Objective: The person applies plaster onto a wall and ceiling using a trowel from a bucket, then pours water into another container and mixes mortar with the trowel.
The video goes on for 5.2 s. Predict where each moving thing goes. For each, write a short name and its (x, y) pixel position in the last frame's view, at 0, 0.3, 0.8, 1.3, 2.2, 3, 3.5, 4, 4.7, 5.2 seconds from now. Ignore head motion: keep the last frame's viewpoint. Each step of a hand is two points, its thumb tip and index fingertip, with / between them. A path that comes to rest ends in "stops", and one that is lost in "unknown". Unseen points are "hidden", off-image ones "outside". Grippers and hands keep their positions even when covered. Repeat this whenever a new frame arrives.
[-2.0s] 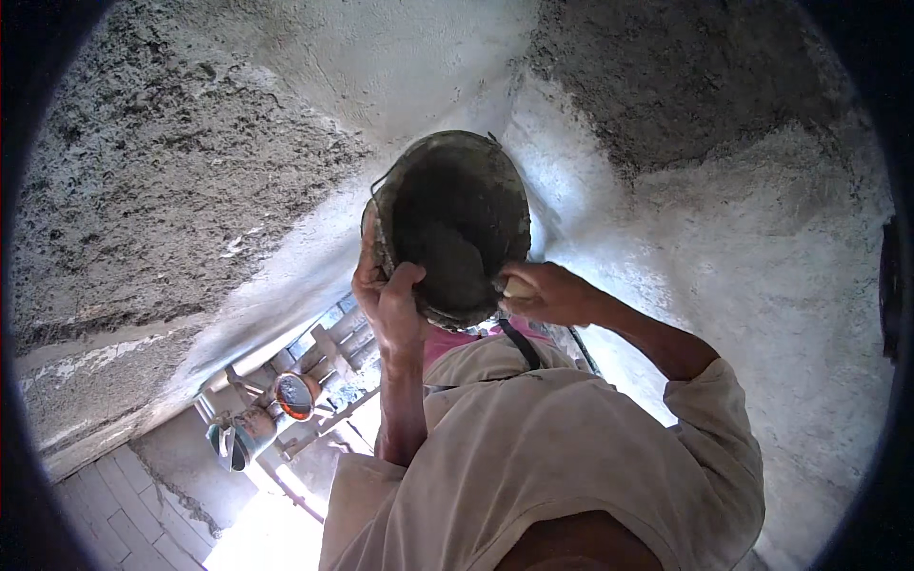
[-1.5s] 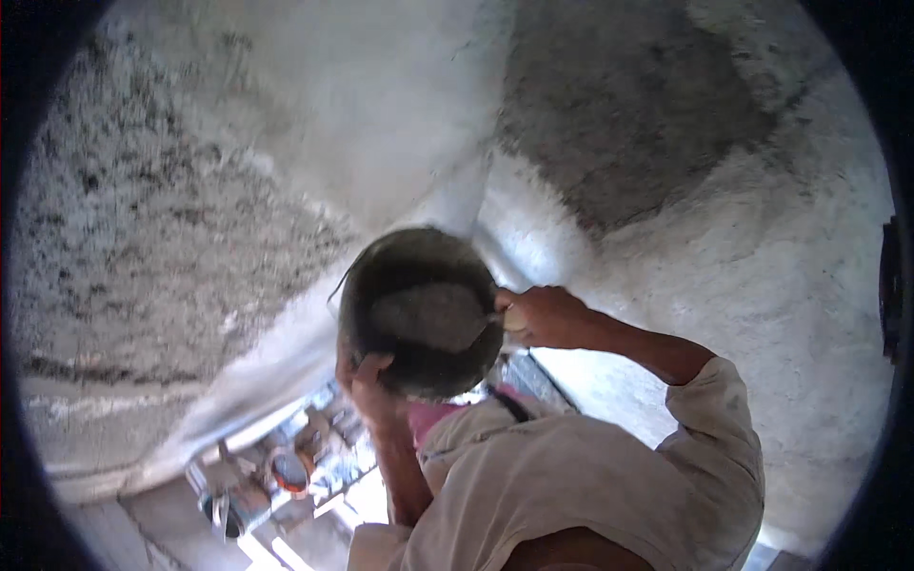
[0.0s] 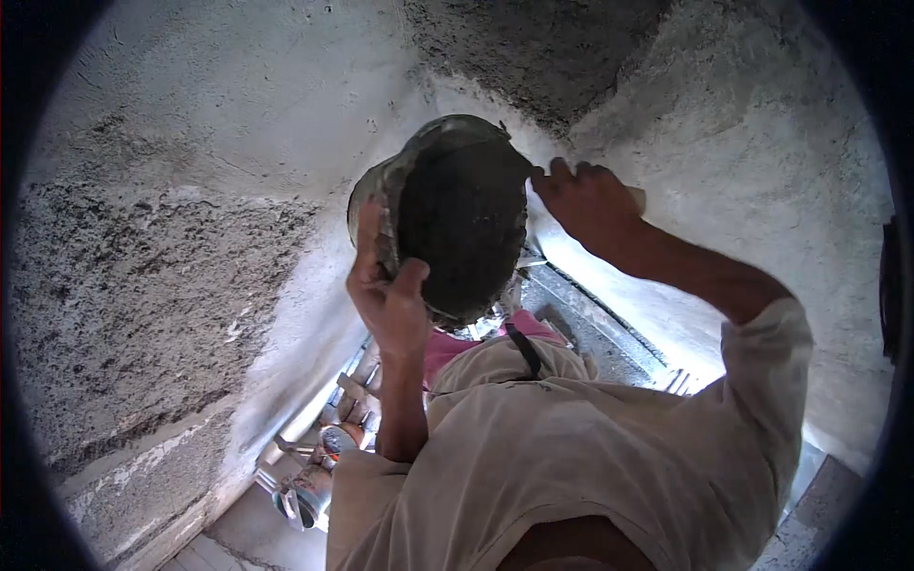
dark mortar bucket: (446, 220) (406, 243) (379, 259) (394, 309) (402, 232) (396, 277) (382, 301) (365, 341) (367, 266) (367, 265)
wooden-handled trowel: (514, 171) (454, 280) (428, 245) (218, 456) (636, 178) hidden (243, 19) (691, 72) (405, 217) (385, 222)
left hand: (422, 269)/(388, 199) (393, 293)/(355, 227) (349, 313)/(320, 261) (335, 349)/(305, 314) (349, 274)/(334, 225) (361, 321)/(338, 284) (362, 354)/(330, 319) (348, 389)/(319, 362) (345, 325)/(308, 278) (351, 329)/(317, 275)
right hand: (562, 199)/(546, 178) (485, 307)/(477, 281) (489, 252)/(483, 233) (416, 385)/(359, 284) (653, 238)/(664, 227) unknown

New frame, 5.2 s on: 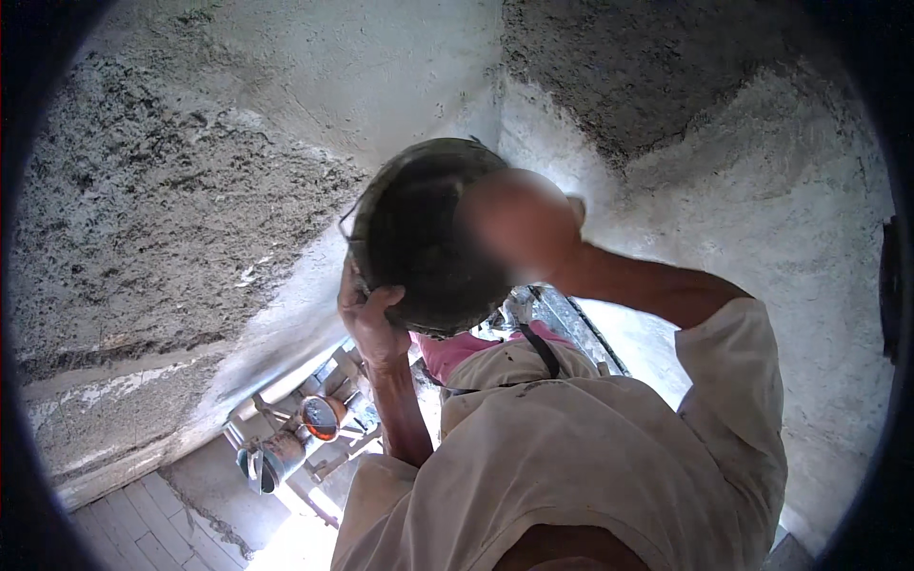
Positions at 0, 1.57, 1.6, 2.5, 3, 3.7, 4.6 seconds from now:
dark mortar bucket: (428, 236) (323, 480) (333, 484) (373, 493) (323, 525) (286, 501) (286, 500)
wooden-handled trowel: (454, 200) (224, 340) (220, 345) (160, 409) (200, 437) (260, 465) (259, 460)
left hand: (397, 295)/(372, 233) (344, 496)/(341, 511) (354, 499)/(352, 514) (396, 525)/(398, 514) (337, 549)/(344, 540) (293, 520)/(296, 516) (299, 515)/(299, 513)
right hand: (499, 217)/(481, 189) (235, 317)/(227, 309) (229, 317)/(220, 312) (166, 388)/(155, 397) (215, 433)/(212, 428) (264, 460)/(259, 455) (257, 456)/(254, 450)

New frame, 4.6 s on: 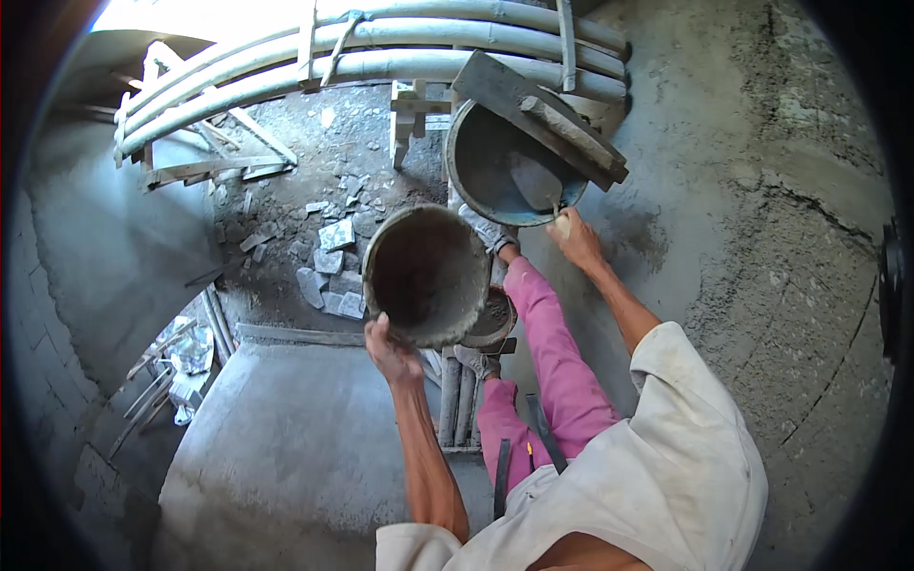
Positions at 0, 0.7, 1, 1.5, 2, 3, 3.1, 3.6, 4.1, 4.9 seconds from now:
dark mortar bucket: (427, 276) (421, 223) (425, 228) (429, 224) (440, 233) (475, 207) stops
wooden-handled trowel: (543, 191) (518, 187) (501, 204) (521, 193) (506, 228) (511, 229) (500, 245) (504, 235) (497, 257) (477, 155)
left hand: (379, 321)/(385, 319) (374, 247)/(369, 260) (382, 253)/(379, 269) (394, 252)/(389, 268) (403, 266)/(390, 283) (410, 233)/(414, 237) (405, 236)/(412, 236) (419, 234)/(420, 249) (422, 233)/(425, 249) (428, 225)/(430, 242)
right hand: (549, 227)/(562, 216) (556, 229)/(558, 208) (551, 251)/(550, 228) (542, 221)/(550, 208) (572, 274)/(557, 244) (535, 256)/(548, 249) (523, 267)/(536, 264) (534, 245)/(523, 252) (545, 276)/(531, 253) (531, 192)/(534, 184)

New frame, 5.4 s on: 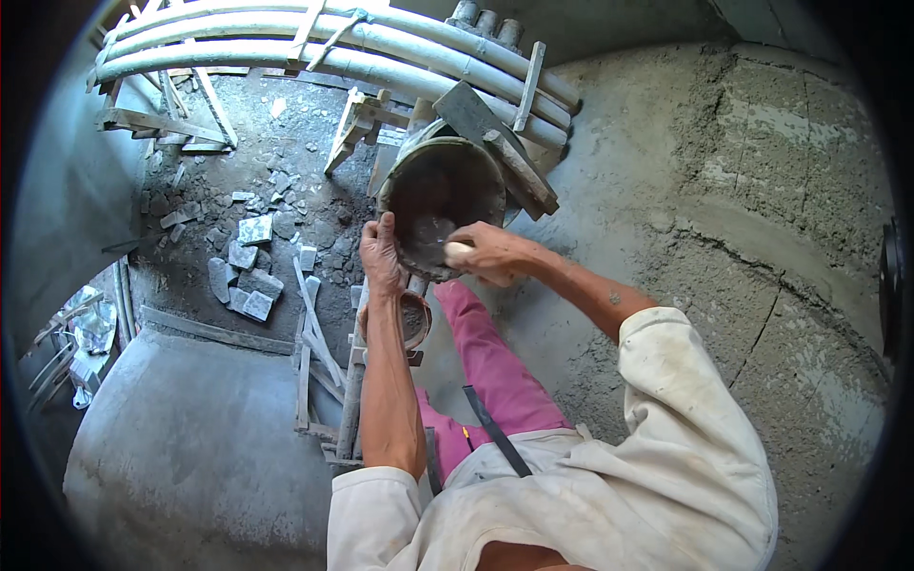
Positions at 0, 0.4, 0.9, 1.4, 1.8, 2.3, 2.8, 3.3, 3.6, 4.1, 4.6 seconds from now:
dark mortar bucket: (441, 203) (439, 203) (437, 204) (442, 202) (444, 202) (438, 202) (437, 206) (444, 195) (433, 216) (318, 404) (396, 493)
wooden-handled trowel: (440, 240) (491, 212) (479, 175) (481, 176) (467, 222) (444, 248) (471, 238) (473, 252) (478, 262) (336, 375) (362, 492)
left hand: (385, 215)/(387, 231) (385, 218)/(383, 235) (383, 217)/(380, 238) (393, 213)/(394, 227) (397, 217)/(395, 233) (392, 218)/(389, 236) (384, 216)/(374, 225) (420, 225)/(364, 198) (407, 262)/(376, 226) (336, 440)/(332, 434) (422, 486)/(423, 483)
right hand: (455, 259)/(459, 261) (496, 251)/(499, 227) (503, 225)/(492, 203) (494, 226)/(483, 209) (497, 263)/(488, 245) (443, 258)/(444, 252) (473, 277)/(481, 245) (572, 397)/(575, 385) (589, 367)/(591, 357) (548, 287)/(548, 267) (440, 283)/(426, 256)

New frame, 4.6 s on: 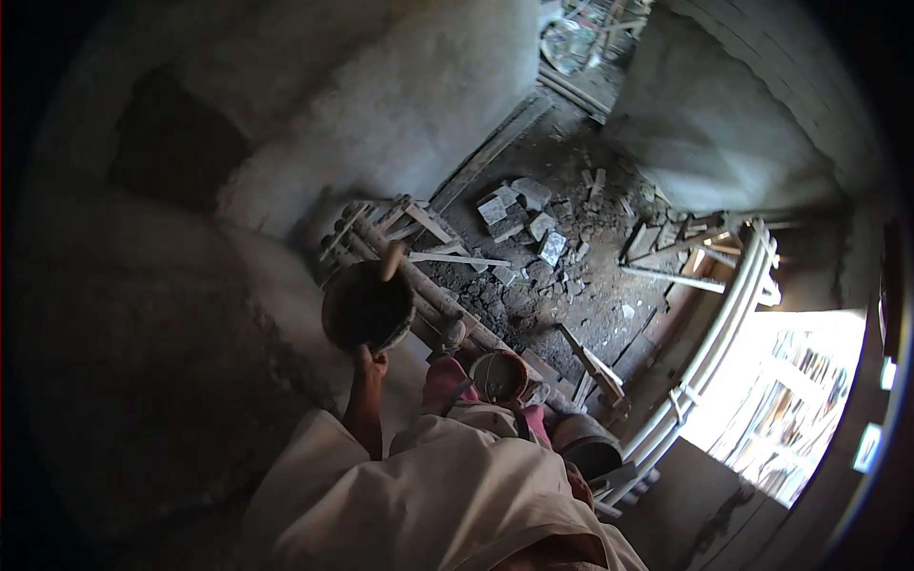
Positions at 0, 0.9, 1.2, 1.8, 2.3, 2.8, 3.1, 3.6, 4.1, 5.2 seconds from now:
dark mortar bucket: (368, 307) (348, 409) (330, 376) (289, 351) (258, 280) (232, 245) (218, 232) (235, 270) (259, 284) (227, 225)
wooden-handled trowel: (387, 274) (332, 378) (319, 346) (289, 321) (264, 261) (235, 217) (224, 204) (231, 235) (247, 247) (243, 209)
left hand: (367, 339)/(369, 342) (376, 431)/(374, 429) (354, 404)/(346, 400) (306, 378)/(304, 375) (246, 304)/(243, 306) (224, 261)/(218, 265) (208, 251)/(202, 257) (222, 290)/(219, 296) (254, 303)/(251, 311) (226, 236)/(216, 249)
right hand: (574, 451)/(582, 444) (492, 348)/(500, 331) (453, 322)/(451, 304) (358, 237)/(352, 216) (273, 263)/(271, 260) (250, 196)/(242, 200) (241, 183)/(232, 187) (245, 220)/(236, 226) (258, 222)/(255, 228) (250, 187)/(244, 194)

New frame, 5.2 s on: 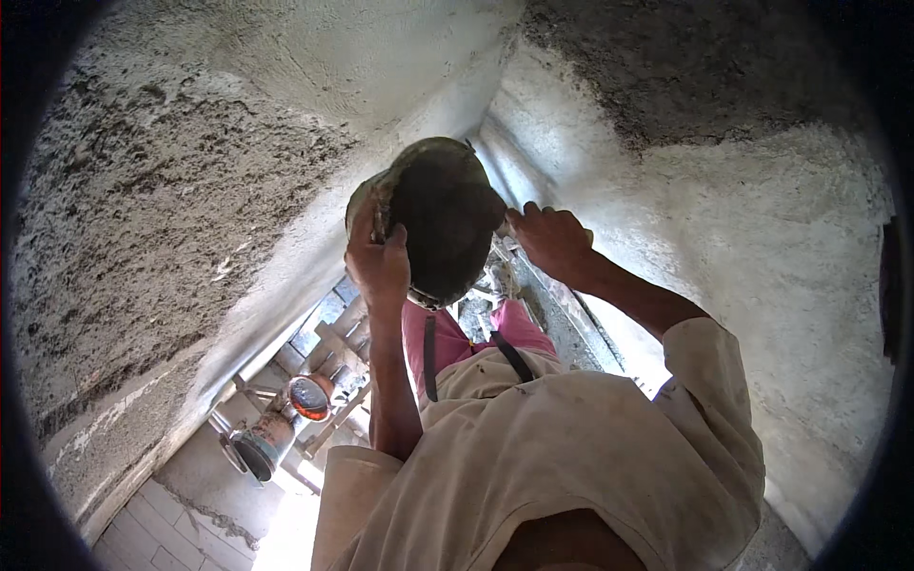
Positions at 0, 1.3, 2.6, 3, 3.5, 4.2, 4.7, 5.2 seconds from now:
dark mortar bucket: (428, 223) (423, 260) (494, 225) (441, 233) (375, 287) (471, 176) (505, 195) (443, 216)
wooden-handled trowel: (483, 210) hidden (497, 250) (494, 236) hidden (637, 146) (510, 238) (498, 204)
left hand: (399, 228)/(376, 192) (385, 301)/(353, 264) (440, 233)/(421, 182) (388, 276)/(362, 236) (344, 332)/(302, 291) (408, 195)/(381, 139) (452, 208)/(424, 154) (379, 274)/(344, 227)

